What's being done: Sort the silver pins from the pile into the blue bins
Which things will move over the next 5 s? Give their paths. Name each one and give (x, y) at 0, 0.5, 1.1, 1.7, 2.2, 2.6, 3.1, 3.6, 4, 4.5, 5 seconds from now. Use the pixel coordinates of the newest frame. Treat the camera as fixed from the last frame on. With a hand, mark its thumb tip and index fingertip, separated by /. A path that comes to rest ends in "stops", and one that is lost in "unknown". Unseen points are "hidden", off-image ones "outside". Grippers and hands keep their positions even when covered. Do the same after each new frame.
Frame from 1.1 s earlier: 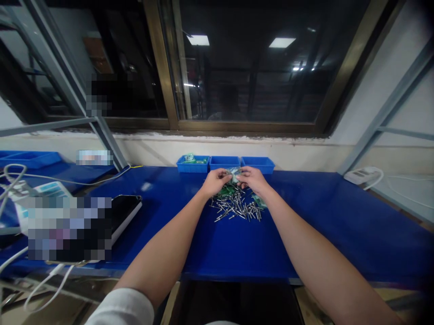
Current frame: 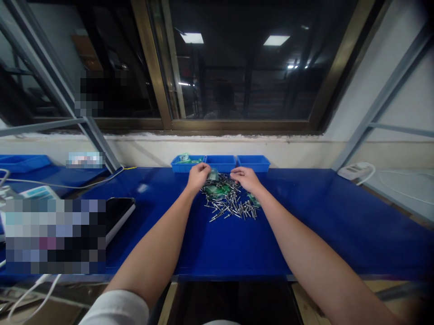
small green plastic packet: (213, 176) (193, 163) hidden hidden hidden hidden hidden hidden hidden hidden hidden
small green plastic packet: (212, 190) (212, 190) (212, 190) (220, 190) (218, 186) (226, 177) (226, 176) (223, 173) (192, 158) (192, 157) hidden
left hand: (209, 169)/(211, 170) (198, 167)/(194, 160) (216, 185)/(215, 184) (214, 191)/(217, 189) (218, 180)/(221, 183) (213, 164)/(219, 162) (218, 180)/(223, 166) (219, 174)/(218, 168) (195, 162)/(190, 159) (212, 175)/(211, 173) (221, 195)/(224, 191)
right hand: (231, 175)/(231, 173) (231, 179)/(230, 178) (227, 187)/(227, 184) (228, 187)/(228, 185) (225, 188)/(225, 186) (230, 175)/(227, 171) (231, 173)/(233, 177) (231, 170)/(231, 174) (231, 171)/(232, 177) (229, 185)/(228, 183) (225, 196)/(226, 190)

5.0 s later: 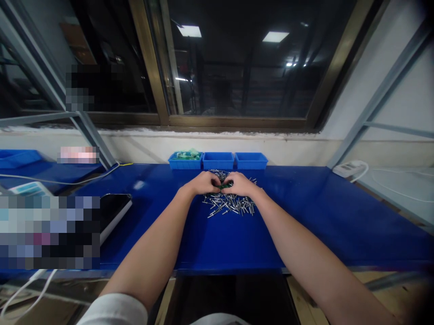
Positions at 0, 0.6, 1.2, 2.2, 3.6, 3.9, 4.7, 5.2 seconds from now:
small green plastic packet: (222, 187) (223, 186) (224, 178) (222, 177) (190, 154) hidden hidden hidden
left hand: (218, 191)/(222, 188) (221, 188)/(220, 191) (221, 169)/(220, 169) (218, 173)/(219, 167) (216, 176)/(217, 174) (223, 184)/(225, 180) (212, 191)/(210, 189) (212, 196)/(210, 187)
right hand: (222, 192)/(223, 187) (223, 193)/(225, 191) (226, 175)/(228, 179) (229, 169)/(230, 166) (223, 187)/(224, 179) (225, 185)/(224, 180) (241, 180)/(242, 180) (235, 180)/(236, 180)

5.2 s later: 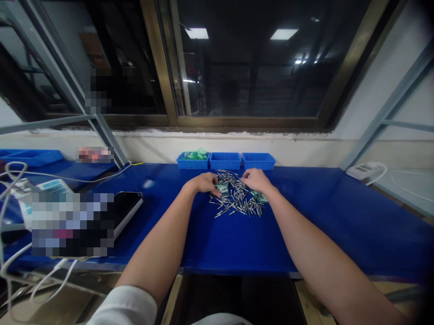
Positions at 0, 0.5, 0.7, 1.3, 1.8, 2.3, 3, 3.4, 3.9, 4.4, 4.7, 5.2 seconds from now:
small green plastic packet: (222, 189) (227, 177) (232, 172) (230, 167) (223, 181) (197, 155) hidden hidden hidden hidden hidden hidden
small green plastic packet: (258, 196) (258, 196) (258, 196) (258, 196) (258, 196) (258, 196) (258, 196) (258, 197) (247, 177) (228, 176) (230, 170) (225, 178)
left hand: (219, 196)/(217, 186) (226, 180)/(225, 175) (225, 176)/(227, 162) (231, 172)/(229, 161) (220, 170)/(222, 175) (208, 163)/(205, 157) (220, 174)/(219, 169) (221, 176)/(221, 169) (229, 176)/(227, 167) (225, 174)/(230, 172) (229, 174)/(231, 165) (222, 172)/(225, 174)
right hand: (242, 180)/(243, 180) (232, 178)/(228, 176) (241, 172)/(233, 169) (233, 173)/(234, 161) (233, 175)/(237, 163) (232, 177)/(233, 168) (252, 184)/(259, 185) (247, 193)/(251, 190) (243, 172)/(242, 167) (232, 175)/(230, 172) (234, 173)/(233, 170) (239, 169)/(239, 167)

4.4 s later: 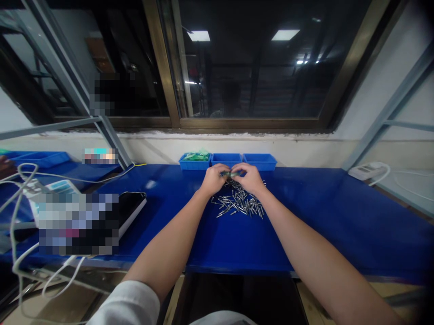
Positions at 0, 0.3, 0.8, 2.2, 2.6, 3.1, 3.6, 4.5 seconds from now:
small green plastic packet: (230, 176) (231, 171) (227, 179) (198, 155) hidden hidden hidden hidden
left hand: (227, 175)/(231, 173) (230, 175)/(233, 166) (224, 173)/(226, 174) (225, 179)/(218, 174) (231, 181)/(227, 177) (232, 180)/(230, 173) (236, 178)/(235, 172) (241, 186)/(243, 184)
right hand: (233, 176)/(232, 172) (236, 174)/(234, 171) (241, 170)/(241, 168) (242, 174)/(248, 171) (232, 179)/(238, 172) (233, 178)/(238, 172) (235, 175)/(239, 170) (234, 175)/(234, 176)

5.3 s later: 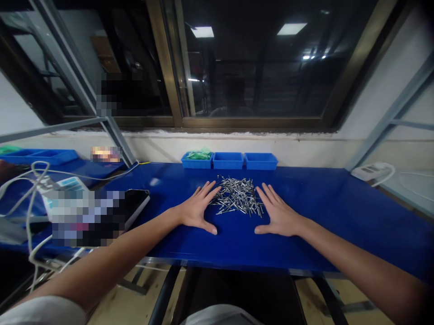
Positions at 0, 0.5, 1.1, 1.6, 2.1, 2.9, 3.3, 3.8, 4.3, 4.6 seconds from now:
single silver pin: hidden hidden hidden hidden hidden (238, 176) (239, 172) (237, 169) (246, 167) hidden
left hand: (215, 231)/(221, 186) (233, 208)/(229, 175) (222, 171)/(219, 171) (227, 175)/(225, 176) (235, 177)/(233, 175) (236, 176)/(237, 176) (237, 170)/(239, 171) (233, 169)/(234, 172) (233, 167)/(233, 169) (226, 169)/(226, 168)
right hand: (258, 226)/(259, 187) (237, 206)/(240, 176) (240, 175)/(243, 175) (240, 178)/(240, 179) (240, 179)/(238, 178) (240, 179)/(237, 177) (236, 175)/(236, 176) (239, 170)/(240, 169) (248, 163)/(247, 168) (255, 162)/(259, 154)

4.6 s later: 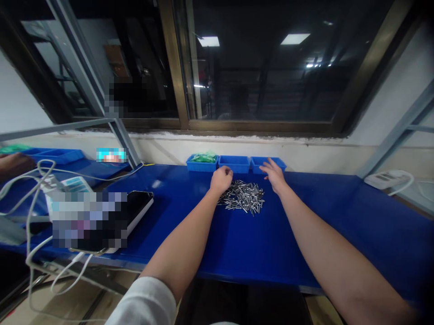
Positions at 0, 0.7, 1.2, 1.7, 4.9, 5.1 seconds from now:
left hand: (232, 172)/(231, 171) (236, 183)/(236, 182) (239, 179)/(240, 174) (243, 178)/(245, 181) (247, 160)/(252, 165) (246, 169)/(246, 169)
right hand: (262, 166)/(265, 159) (247, 183)/(246, 184) (248, 176)/(249, 180) (247, 173)/(246, 177) (261, 158)/(259, 154) (247, 180)/(249, 178)

